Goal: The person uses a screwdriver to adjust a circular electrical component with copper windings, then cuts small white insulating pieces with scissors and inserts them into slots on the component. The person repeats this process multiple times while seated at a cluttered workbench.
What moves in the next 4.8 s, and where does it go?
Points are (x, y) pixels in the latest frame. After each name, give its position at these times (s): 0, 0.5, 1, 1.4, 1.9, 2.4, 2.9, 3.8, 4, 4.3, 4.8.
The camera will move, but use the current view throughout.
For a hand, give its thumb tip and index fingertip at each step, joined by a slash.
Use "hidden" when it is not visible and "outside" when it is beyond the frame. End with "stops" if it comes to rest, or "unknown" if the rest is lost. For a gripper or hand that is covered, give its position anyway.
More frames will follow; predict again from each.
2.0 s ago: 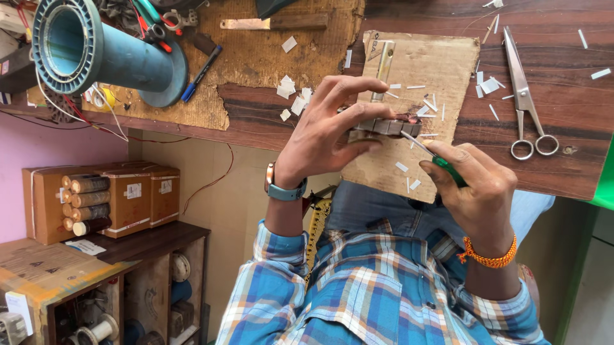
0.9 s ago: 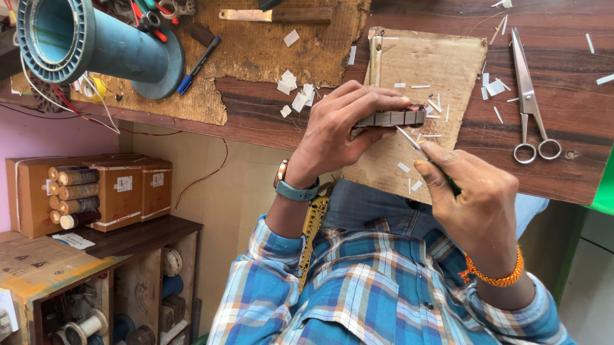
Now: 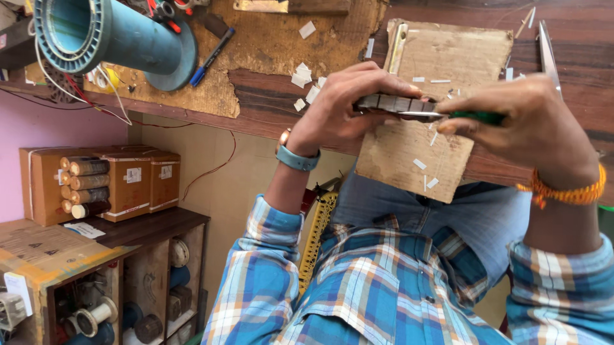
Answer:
circular stator with copper windings: (396, 105) (404, 104) (416, 108) (412, 109) (412, 117) (415, 104) (420, 101) (419, 110) (419, 108) (417, 103) (424, 100)
green-handled screwdriver: (460, 115) (528, 94) (493, 89) (495, 94) (495, 94) (507, 98) (556, 94) (466, 135) (460, 131) (442, 118) (489, 105)
steel scissors: (548, 59) (587, 120) (579, 102) stops
left hand: (391, 125)/(413, 94) (401, 126)/(408, 86) (412, 133)/(415, 80) (417, 126)/(429, 78) (413, 132)/(424, 87) (413, 122)/(431, 82) (419, 115)/(427, 80) (420, 123)/(427, 95) (420, 123)/(429, 94) (431, 119)/(435, 86) (437, 119)/(444, 83)
right hand: (443, 124)/(444, 109) (518, 96)/(530, 68) (488, 121)/(506, 98) (424, 137)/(433, 115) (444, 131)/(430, 127) (470, 124)/(452, 119) (560, 91)/(586, 80) (471, 148)/(559, 93) (472, 126)/(526, 88) (453, 137)/(512, 64) (483, 121)/(526, 49)

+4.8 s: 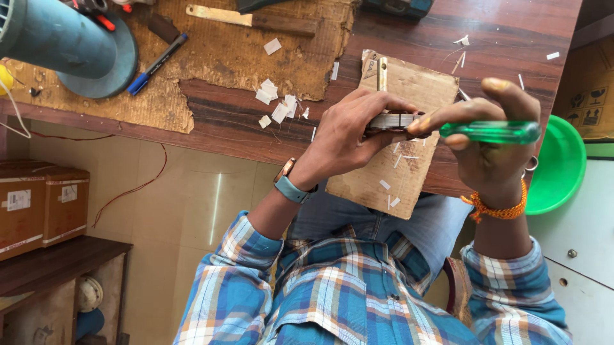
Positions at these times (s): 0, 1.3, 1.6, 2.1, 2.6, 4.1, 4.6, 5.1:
green-handled screwdriver: (465, 131) (438, 38) stops
small white insulating piece: hidden (463, 106) (461, 100) (418, 130) (399, 130) (405, 129) (402, 123) (413, 128)
left hand: (402, 138)/(411, 108) (377, 142)/(384, 113) (376, 138)/(383, 110) (381, 136)/(387, 105) (384, 135)/(399, 96) (388, 133)/(406, 100) (389, 133)/(409, 100) (403, 135)/(416, 102)
right hand: (454, 144)/(485, 87) (470, 108)/(467, 97) (470, 103)/(471, 93) (418, 128)/(429, 124) (402, 128)/(408, 129) (410, 123)/(415, 123) (412, 130)/(418, 126) (420, 131)/(424, 128)

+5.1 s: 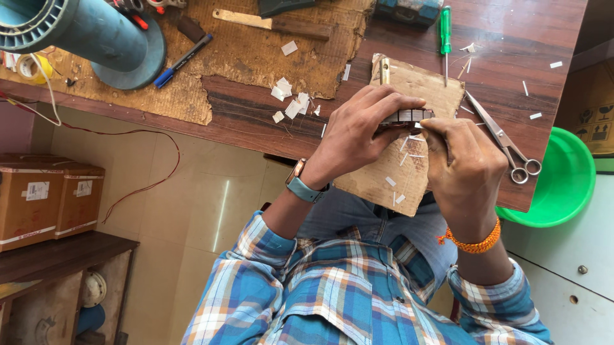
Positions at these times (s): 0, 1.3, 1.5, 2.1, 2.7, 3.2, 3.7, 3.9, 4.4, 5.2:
circular stator with copper windings: (405, 117) (393, 118) (390, 113) (390, 123) (396, 121) (409, 119) (413, 107) (416, 116) (410, 130) (383, 155)
small white insulating piece: (418, 125) (400, 127) (397, 120) (398, 132) (397, 132) (405, 129) (412, 129) (414, 129) (408, 140) hidden
left hand: (409, 133)/(422, 100) (391, 133)/(403, 104) (385, 131)/(401, 96) (391, 138)/(400, 107) (391, 136)/(404, 104) (402, 136)/(404, 102) (409, 124)/(409, 95) (412, 134)/(408, 107) (408, 145)/(412, 112) (391, 177)/(378, 150)
right hand: (425, 128)/(429, 125) (408, 135)/(412, 126) (405, 129)/(409, 122) (406, 137)/(414, 129) (408, 137)/(409, 130) (416, 140)/(413, 130) (417, 130)/(412, 120) (426, 138)/(428, 130) (408, 136)/(426, 119) (388, 177)/(403, 157)

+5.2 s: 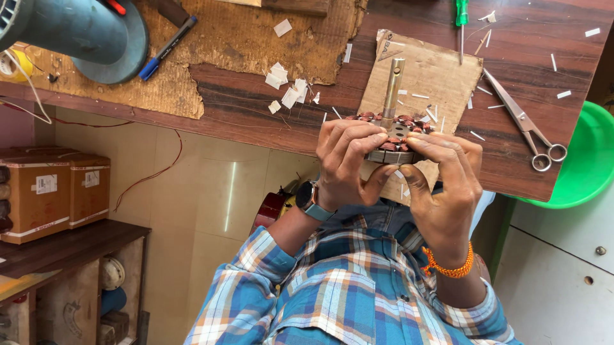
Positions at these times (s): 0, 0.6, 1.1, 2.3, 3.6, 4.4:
circular stator with copper windings: (389, 139) (396, 136) (423, 109) (411, 112) (422, 137) (419, 138)
green-handled screwdriver: (461, 18) (461, 18) outside (486, 137) (524, 156) (495, 154)
left hand: (398, 164)/(383, 134) (394, 166)/(385, 131) (409, 127)/(424, 85) (421, 129)/(429, 93) (418, 164)/(434, 124) (423, 166)/(435, 133)
right hand: (395, 163)/(412, 141) (459, 125)/(461, 106) (485, 4)/outside (439, 130)/(450, 107) (472, 156)/(495, 138) (452, 144)/(461, 126)

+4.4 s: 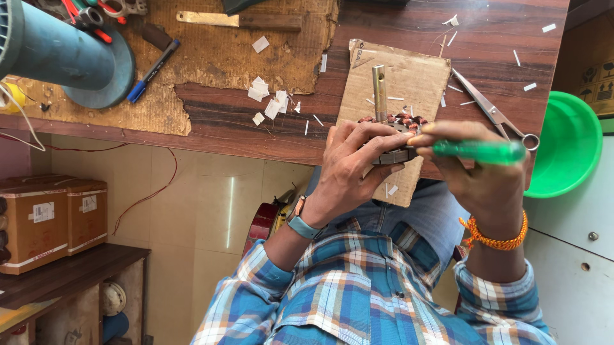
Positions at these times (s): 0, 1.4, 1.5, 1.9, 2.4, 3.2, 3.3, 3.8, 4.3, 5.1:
circular stator with copper windings: (393, 140) (384, 124) (383, 125) (388, 121) (395, 114) (366, 94) (365, 97) (359, 88) (368, 85) (363, 82)
green-handled screwdriver: (459, 149) (483, 114) (478, 117) (478, 107) (449, 118) (467, 103) (462, 96) (442, 74) (432, 96) (457, 72)
left hand: (401, 166)/(407, 133) (381, 148)/(381, 105) (382, 141)/(390, 104) (372, 127)/(386, 83) (391, 155)/(398, 107) (355, 114)/(357, 79) (355, 115)/(358, 81) (357, 112)/(354, 62) (371, 100)/(380, 64) (364, 94)/(365, 59)
right hand: (424, 143)/(430, 126) (448, 121)/(455, 108) (436, 127)/(449, 113) (461, 114)/(463, 99) (447, 132)/(440, 119) (425, 100)/(438, 90) (420, 98)/(433, 85) (396, 80)/(408, 65) (394, 91)/(402, 87) (418, 77)/(428, 64)

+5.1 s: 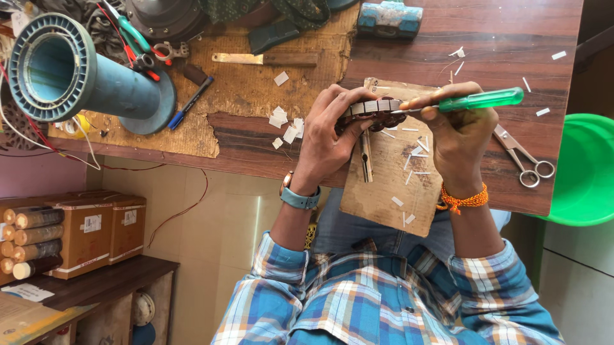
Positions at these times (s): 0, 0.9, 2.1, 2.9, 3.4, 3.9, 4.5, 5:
circular stator with copper windings: (372, 112) (376, 114) (402, 121) (396, 126) (399, 126) (391, 122) stops
green-handled screwdriver: (459, 103) (435, 151) (447, 90) (443, 101) stops
small white insulating piece: (277, 143) (277, 143) (277, 143) (277, 143) (277, 143) (272, 143) (265, 143) (268, 173)
left hand: (374, 122)/(373, 93) (372, 125)/(374, 97) (392, 145)/(399, 116) (387, 158)/(391, 127) (392, 157)/(393, 133) (342, 138)/(325, 118) (283, 155)/(276, 140) (274, 182)/(272, 167)
right hand: (424, 107)/(433, 95) (402, 132)/(415, 128) (439, 134)/(449, 105) (406, 143)/(417, 115) (401, 156)/(410, 118) (408, 146)/(420, 108) (405, 148)/(417, 109) (403, 150)/(418, 110)

